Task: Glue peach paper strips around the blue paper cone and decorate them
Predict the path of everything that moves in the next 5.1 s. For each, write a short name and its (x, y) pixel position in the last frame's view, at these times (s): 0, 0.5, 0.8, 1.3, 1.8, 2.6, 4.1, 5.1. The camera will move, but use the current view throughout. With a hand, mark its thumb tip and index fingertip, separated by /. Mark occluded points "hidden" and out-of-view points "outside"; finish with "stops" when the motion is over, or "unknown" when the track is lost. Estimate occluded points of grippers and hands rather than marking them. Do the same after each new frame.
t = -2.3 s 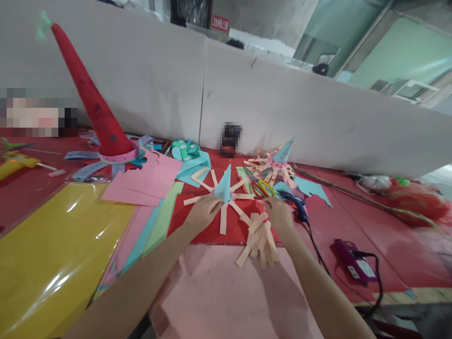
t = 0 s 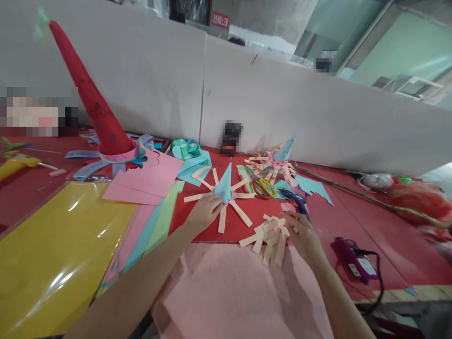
pile of loose peach paper strips: (270, 238) (269, 238) (269, 234) (271, 232) (279, 232) (284, 232) (289, 231) (289, 231)
left hand: (223, 203)/(224, 207) (223, 203)/(224, 208) (223, 203)/(225, 207) (223, 204)/(225, 207) (223, 204)/(225, 207) (210, 197)/(213, 197) (211, 194)/(215, 188) (216, 208)/(218, 206)
right hand: (287, 223)/(278, 213) (280, 226)/(268, 222) (264, 237)/(257, 224) (252, 235)/(257, 220) (275, 244)/(261, 224) (274, 229)/(270, 229) (243, 196)/(240, 196) (251, 193)/(246, 188)

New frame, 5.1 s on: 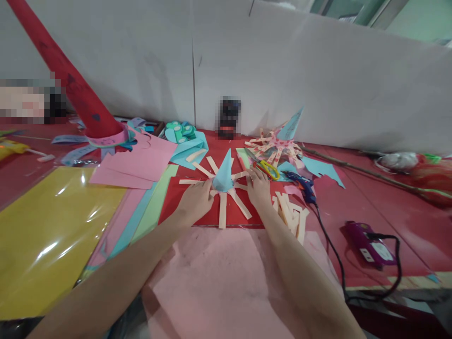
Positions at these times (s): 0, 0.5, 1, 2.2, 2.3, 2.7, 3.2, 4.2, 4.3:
red marker pen: hidden hidden (277, 187) (238, 196) (238, 197) (240, 195) (242, 195) (254, 185) (249, 184)
left hand: (210, 192)/(213, 191) (208, 192)/(211, 193) (219, 193)/(222, 196) (222, 197)/(225, 193) (221, 192)/(221, 192) (216, 188)/(220, 191) (224, 199)/(227, 194) (221, 196)/(225, 196) (220, 195)/(225, 196)
right hand: (249, 176)/(244, 171) (239, 166)/(240, 166) (270, 172)/(267, 165) (235, 194)/(233, 193) (235, 194)/(233, 193) (242, 193)/(236, 190) (241, 193)/(236, 190) (250, 173)/(237, 186) (250, 171)/(240, 186)

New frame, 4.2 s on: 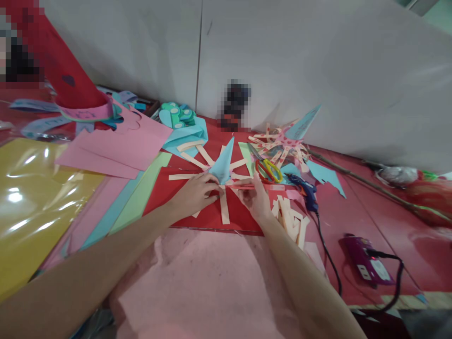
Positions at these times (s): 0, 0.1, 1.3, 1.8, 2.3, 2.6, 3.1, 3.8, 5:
red marker pen: (257, 187) (250, 185) (261, 188) (252, 186) (249, 188) stops
left hand: (216, 194)/(221, 195) (216, 194)/(221, 195) (211, 185)/(220, 186) (210, 187)/(220, 188) stops
right hand: (254, 173)/(237, 186) (254, 171)/(240, 186) (242, 175)/(241, 189) (233, 175)/(241, 189) (228, 180)/(236, 191) stops

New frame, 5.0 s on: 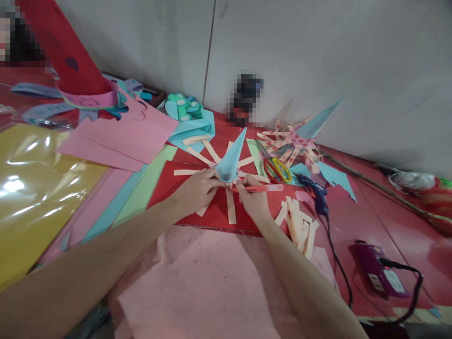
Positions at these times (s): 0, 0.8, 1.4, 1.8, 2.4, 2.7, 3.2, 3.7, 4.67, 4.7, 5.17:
red marker pen: (258, 188) (259, 186) (257, 186) (257, 187) (258, 187) (257, 186) (259, 185) (274, 186) (249, 188) (249, 188) (255, 191)
left hand: (213, 185)/(228, 187) (214, 186)/(227, 191) (213, 187)/(228, 192) (212, 186)/(227, 192) (213, 186)/(226, 192) (212, 186)/(227, 192) (212, 187)/(226, 192) (216, 186)/(227, 193) (210, 179)/(219, 177) stops
right hand: (237, 180)/(245, 193) (235, 183)/(244, 195) (235, 183)/(243, 195) (231, 183)/(242, 197) (235, 184)/(244, 195) (234, 188)/(244, 196) (237, 185)/(248, 195) (266, 170)/(261, 172) (243, 179)/(246, 181) (242, 179)/(246, 181) (250, 176)/(252, 182)

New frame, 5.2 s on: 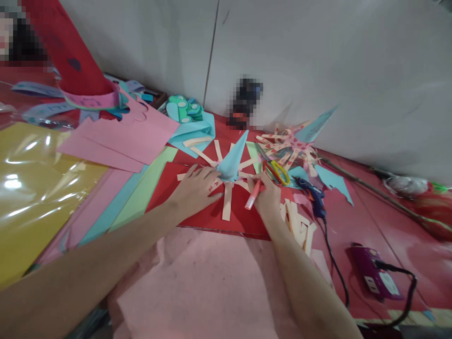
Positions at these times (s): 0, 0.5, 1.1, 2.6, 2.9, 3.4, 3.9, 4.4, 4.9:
red marker pen: (254, 193) (276, 193) (263, 185) (260, 188) (260, 187) (260, 186) (263, 187) (260, 187) (258, 188)
left hand: (220, 191)/(221, 177) (218, 191)/(220, 184) (219, 192)/(224, 187) (220, 194)/(227, 188) (219, 195)/(226, 189) (219, 195)/(226, 188) (221, 198)/(226, 189) (224, 206)/(226, 188) (228, 210)/(228, 188)
right hand: (250, 178)/(252, 184) (267, 180)/(249, 180) (246, 174)/(245, 189) (240, 179)/(246, 192) (240, 180)/(247, 193) (240, 182)/(247, 194) (244, 178)/(249, 191) (239, 185)/(250, 197) (238, 186)/(250, 197)

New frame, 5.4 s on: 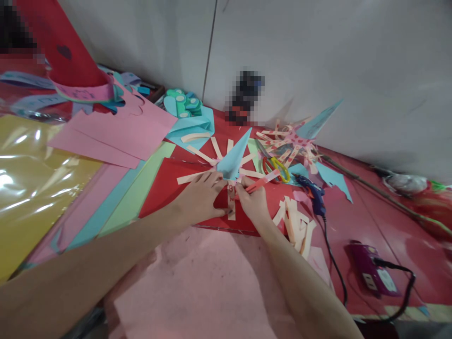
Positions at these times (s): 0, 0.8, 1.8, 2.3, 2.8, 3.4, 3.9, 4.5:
red marker pen: (257, 185) (257, 184) (279, 185) (265, 184) (260, 187) (252, 193) stops
left hand: (227, 208)/(227, 184) (226, 208)/(227, 184) (227, 204)/(230, 186) (211, 189)/(223, 184) (216, 186)/(222, 181) (211, 178)/(217, 177) (220, 188)/(223, 175) (224, 198)/(232, 186)
right hand: (238, 184)/(250, 194) (236, 184)/(246, 195) (259, 168)/(257, 181) (256, 171)/(255, 170) (255, 173)/(255, 173) (245, 183)/(247, 180) unknown

